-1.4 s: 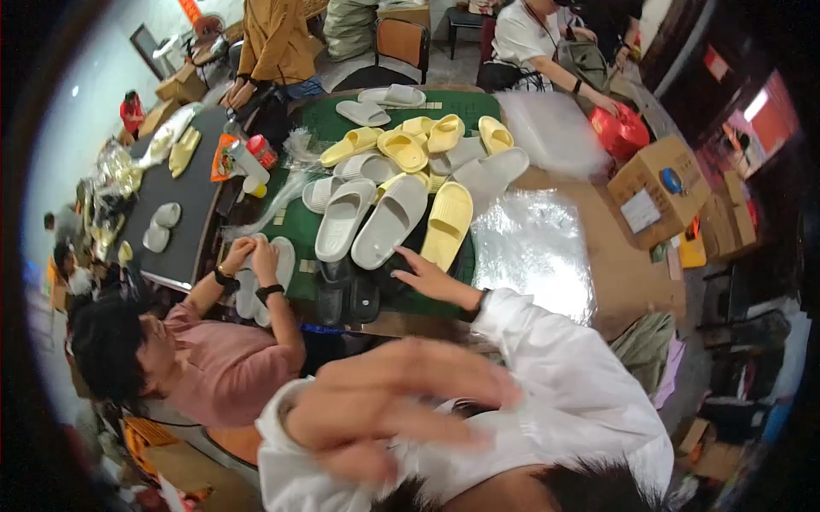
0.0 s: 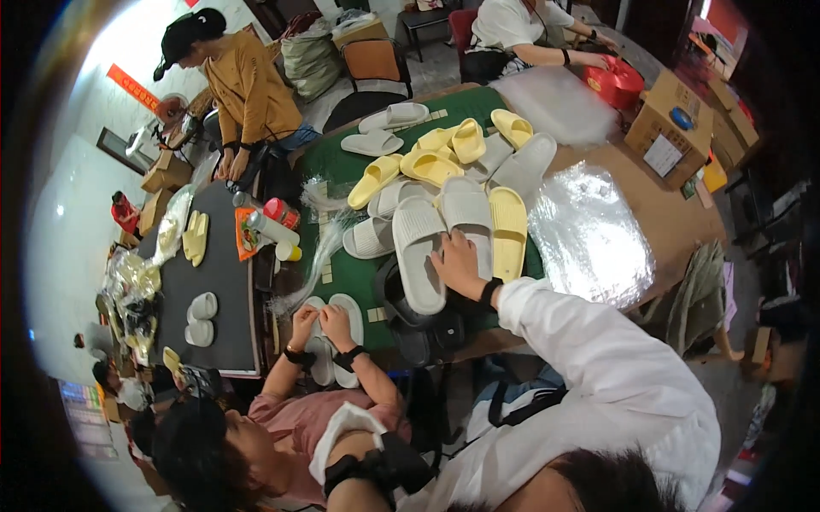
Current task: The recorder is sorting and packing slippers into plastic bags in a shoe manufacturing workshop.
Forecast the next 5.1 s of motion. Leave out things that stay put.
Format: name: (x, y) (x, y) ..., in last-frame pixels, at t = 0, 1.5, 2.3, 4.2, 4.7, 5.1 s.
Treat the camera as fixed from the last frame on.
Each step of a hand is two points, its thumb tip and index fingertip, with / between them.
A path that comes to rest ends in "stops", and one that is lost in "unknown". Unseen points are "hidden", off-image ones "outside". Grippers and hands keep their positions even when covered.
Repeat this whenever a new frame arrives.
light gray slipper: (468, 227) (461, 200) stops
black slipper: (395, 292) (395, 292) (408, 296) (478, 225) stops
right hand: (432, 255)/(441, 236) (620, 266)/(621, 259) (526, 289)/(523, 269) unknown

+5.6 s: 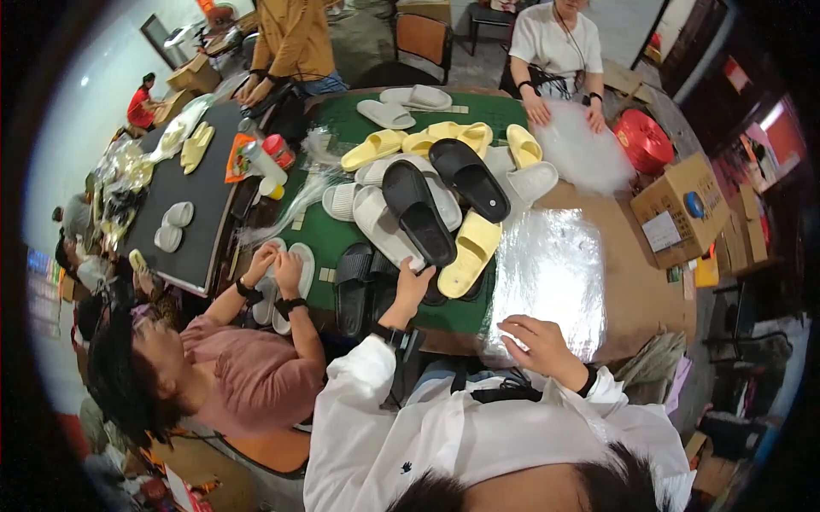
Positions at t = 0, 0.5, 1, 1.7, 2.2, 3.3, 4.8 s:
black slipper: (418, 212) (419, 199) (603, 264) (567, 293) (541, 297) (547, 307) (547, 307)
black slipper: (469, 179) (469, 179) (578, 247) (565, 288) (565, 281) (580, 289) (580, 289)
left hand: (436, 270)/(417, 258) (434, 230)/(416, 227) (546, 320)/(531, 295) (547, 313)/(531, 298) (520, 346)/(516, 332) (675, 430)/(707, 384) (624, 471)/(633, 454)
right hand: (509, 340)/(505, 328) (491, 357)/(491, 345) (572, 293)/(602, 269) (587, 301)/(588, 290) (557, 303)/(565, 295) (552, 292)/(559, 282) (552, 298)/(561, 289)

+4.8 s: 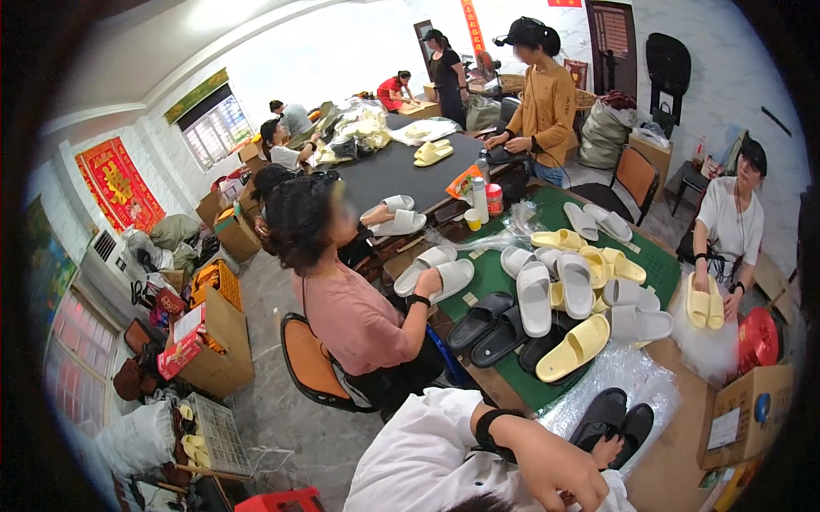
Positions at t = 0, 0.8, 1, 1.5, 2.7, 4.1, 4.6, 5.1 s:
left hand: outside outside/(561, 510) (567, 497)/(570, 499) (563, 482)/(568, 486) (565, 428)/(571, 430) (565, 443)/(569, 446) (429, 360)/(419, 353) (471, 285)/(452, 257)

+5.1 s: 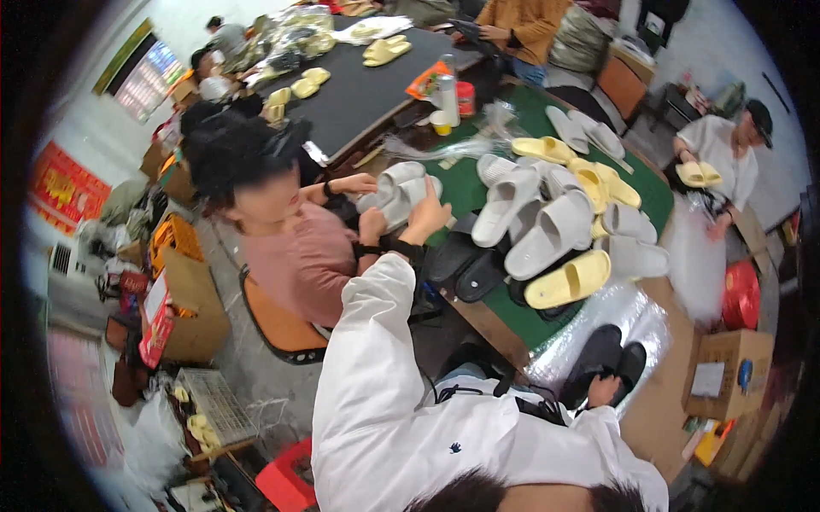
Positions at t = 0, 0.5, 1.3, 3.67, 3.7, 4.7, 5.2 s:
black slipper: (592, 364) (592, 364) (592, 364) (608, 387) (611, 386) (602, 360) (605, 357)
black slipper: (625, 372) (625, 372) (625, 372) (639, 367) (642, 367) (631, 368) (629, 370)
left hand: (448, 209)/(422, 176) (504, 293)/(499, 290) (474, 325)/(474, 325) (568, 382)/(568, 376) (571, 369)/(571, 362) (487, 241)/(479, 249) (494, 235)/(493, 256)
right hand: (599, 377)/(610, 376) (596, 381)/(602, 382) (597, 375)/(607, 375) (622, 391)/(628, 381) (622, 390)/(629, 378) (598, 361)/(606, 352) (571, 364)/(571, 358)

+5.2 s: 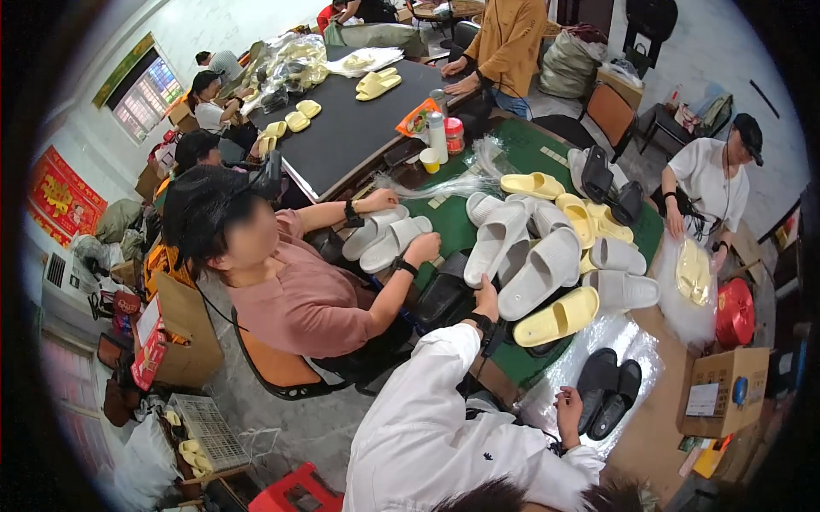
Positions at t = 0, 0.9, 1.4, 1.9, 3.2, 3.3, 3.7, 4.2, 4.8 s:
left hand: (482, 272)/(482, 291) (587, 403)/(588, 397) outside (655, 511)/(668, 511) (641, 413)/(653, 406) (624, 427)/(640, 420) (590, 454)/(606, 445) (607, 467)/(611, 474) (645, 443)/(648, 434)
right hand: (561, 395)/(561, 389) (584, 401)/(582, 397) (578, 396)/(578, 391) (583, 422)/(584, 417) (545, 437)/(528, 418) (545, 438)/(529, 417) (561, 420)/(565, 405) (579, 418)/(588, 410) (618, 363)/(619, 356)

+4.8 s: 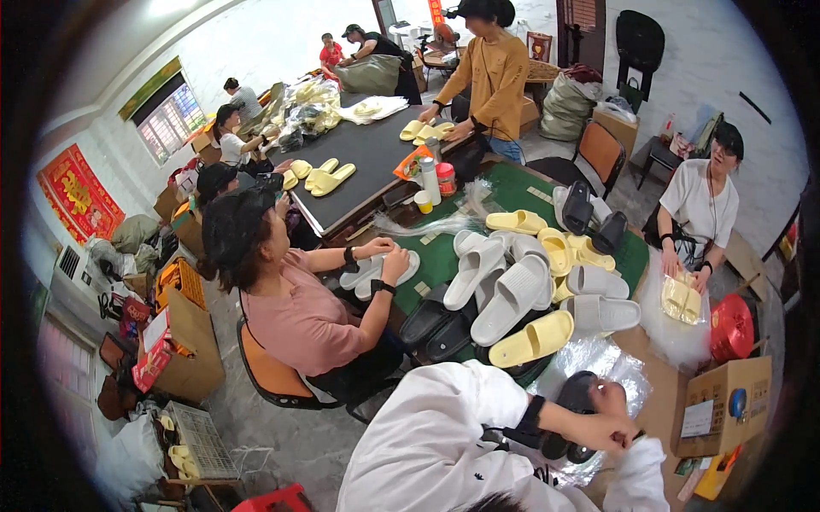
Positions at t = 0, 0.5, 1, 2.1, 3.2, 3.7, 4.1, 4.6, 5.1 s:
left hand: (617, 459)/(622, 451) (658, 387)/(652, 377) (601, 483)/(609, 481) (531, 460)/(535, 473) (586, 506)/(609, 504) outside outside (472, 405)/(487, 392) (435, 309)/(433, 316)
right hand: (597, 386)/(599, 380) (656, 262)/(658, 254) (602, 337)/(600, 329) (580, 456)/(578, 453) (586, 439)/(569, 419) (492, 503)/(508, 451) (489, 477)/(491, 432) (476, 396)/(474, 375) (475, 423)/(485, 405)

